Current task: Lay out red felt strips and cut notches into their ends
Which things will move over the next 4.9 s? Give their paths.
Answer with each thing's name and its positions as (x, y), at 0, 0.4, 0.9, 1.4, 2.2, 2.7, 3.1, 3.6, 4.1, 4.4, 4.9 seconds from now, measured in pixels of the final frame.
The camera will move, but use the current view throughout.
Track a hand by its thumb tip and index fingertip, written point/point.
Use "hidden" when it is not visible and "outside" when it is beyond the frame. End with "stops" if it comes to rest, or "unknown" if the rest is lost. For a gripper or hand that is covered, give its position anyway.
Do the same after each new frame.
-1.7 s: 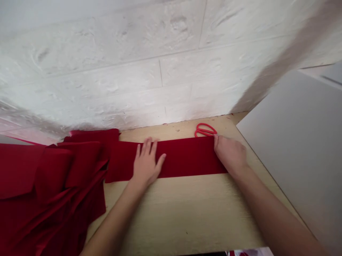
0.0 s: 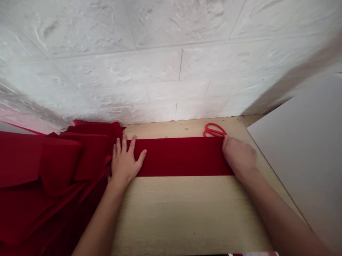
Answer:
long red felt strip: (176, 156) (177, 156) (175, 156) (175, 155) (175, 155) (177, 156) (178, 156) (183, 157) (183, 157) (181, 158) (184, 163)
red-handled scissors: (220, 133) (220, 133) (220, 133) (220, 133) (220, 133) (220, 133) (220, 133) (220, 133) (220, 133) (220, 133) (236, 136)
left hand: (143, 150)/(133, 136) (144, 150)/(133, 136) (143, 150)/(133, 136) (144, 151)/(133, 136) (144, 150)/(128, 137) (144, 150)/(127, 137) (143, 147)/(131, 133) (153, 169)/(155, 165) (156, 174)/(159, 170) (172, 165)/(171, 161) (224, 121)/(218, 122)

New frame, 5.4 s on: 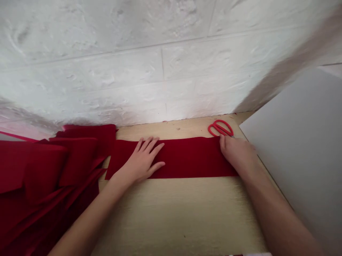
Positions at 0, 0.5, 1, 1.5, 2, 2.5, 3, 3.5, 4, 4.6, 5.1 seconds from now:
left hand: (163, 161)/(165, 146) (135, 144)/(137, 137) (128, 146)/(129, 139) (136, 148)/(130, 134) (137, 148)/(129, 134) (136, 148)/(129, 134) (137, 149)/(129, 134) (136, 148)/(128, 133) (136, 149)/(130, 135) (153, 167)/(157, 166) (161, 173)/(159, 176)
right hand: (221, 137)/(223, 147) (219, 137)/(223, 145) (219, 136)/(222, 145) (220, 136)/(225, 139) (220, 135)/(225, 137) (232, 134)/(234, 137) (168, 177)/(161, 172) (168, 177)/(163, 175) (173, 178)/(170, 171) (176, 175)/(172, 173) (174, 179)/(172, 171)

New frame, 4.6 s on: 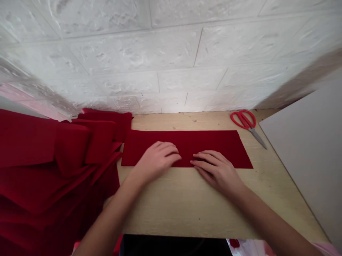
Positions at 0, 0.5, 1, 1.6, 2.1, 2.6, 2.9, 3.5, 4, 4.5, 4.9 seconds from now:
long red felt strip: (185, 148) (186, 148) (187, 146) (187, 145) (187, 141) stops
left hand: (175, 155)/(177, 155) (180, 162)/(178, 165) (167, 166)/(166, 161) (128, 155)/(135, 152) (128, 143)/(130, 142) (129, 139)/(128, 139) (131, 138)/(129, 141) (131, 135)/(130, 136) (131, 135)/(126, 137) (132, 134)/(127, 138) (134, 133)/(135, 129)
right hand: (197, 165)/(192, 163) (194, 168)/(192, 161) (199, 161)/(194, 160) (235, 164)/(230, 161) (244, 144)/(242, 145) (236, 137)/(235, 139) (237, 135)/(234, 137) (234, 134)/(234, 136) (236, 132)/(235, 132) (235, 129)/(235, 131) (236, 129)/(238, 127)

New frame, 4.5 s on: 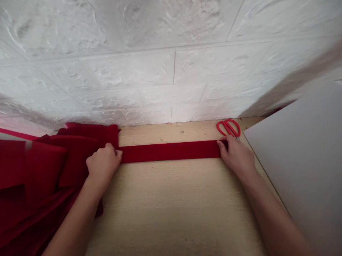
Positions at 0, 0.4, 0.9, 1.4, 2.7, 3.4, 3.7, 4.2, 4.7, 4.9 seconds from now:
left hand: (116, 149)/(111, 153) (118, 149)/(119, 144) (117, 150)/(122, 147) (118, 151)/(125, 151) (137, 155)/(124, 153) (138, 155)/(124, 152) (137, 155)/(119, 145) (129, 153)/(117, 143) (132, 153)/(133, 143) (160, 160)/(163, 148)
right hand: (219, 140)/(220, 141) (220, 141)/(222, 137) (225, 140)/(222, 139) (225, 140)/(221, 139) (196, 153)/(198, 137) (200, 158)/(203, 138) (205, 157)/(207, 140) (213, 155)/(217, 142) stops

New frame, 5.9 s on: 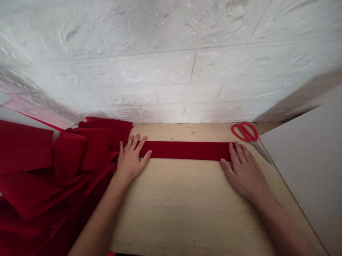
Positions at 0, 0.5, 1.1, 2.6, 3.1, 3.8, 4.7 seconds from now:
long red felt strip: (183, 150) (183, 150) (182, 150) (186, 144) (171, 146) (165, 148) (169, 141)
left hand: (150, 151)/(146, 136) (149, 150)/(141, 136) (149, 151)/(141, 136) (145, 146)/(141, 144) (125, 143)/(120, 142) (223, 141)/(219, 139) (235, 119)/(237, 110)
right hand: (222, 158)/(231, 145) (225, 157)/(230, 146) (238, 154)/(243, 152) (242, 139)/(251, 137) (229, 146)/(236, 141) (229, 147)/(235, 143) (249, 119)/(255, 119)

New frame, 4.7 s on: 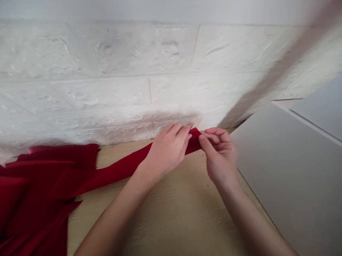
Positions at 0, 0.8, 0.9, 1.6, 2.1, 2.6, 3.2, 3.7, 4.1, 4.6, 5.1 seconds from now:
long red felt strip: (131, 165) (119, 163) (118, 164) (123, 169) (127, 166) (130, 167) (127, 165) (125, 166) (128, 168) (143, 177) (146, 172)
left hand: (190, 135)/(192, 125) (183, 120)/(185, 118) (184, 120)/(185, 119) (188, 127)/(191, 129) (188, 132)/(192, 133) (193, 133)/(194, 134) (190, 129)/(188, 129) (190, 128)/(186, 129) (192, 138)/(193, 139) (209, 169)/(211, 170) (203, 156)/(205, 154)
right hand: (200, 134)/(206, 132) (188, 120)/(184, 119) (189, 119)/(184, 119) (195, 122)/(189, 125) (193, 128)/(189, 131) (192, 125)/(189, 133) (192, 128)/(194, 124) (193, 130)/(190, 125) (201, 122)/(190, 133) (202, 153)/(201, 144) (201, 153)/(200, 147)

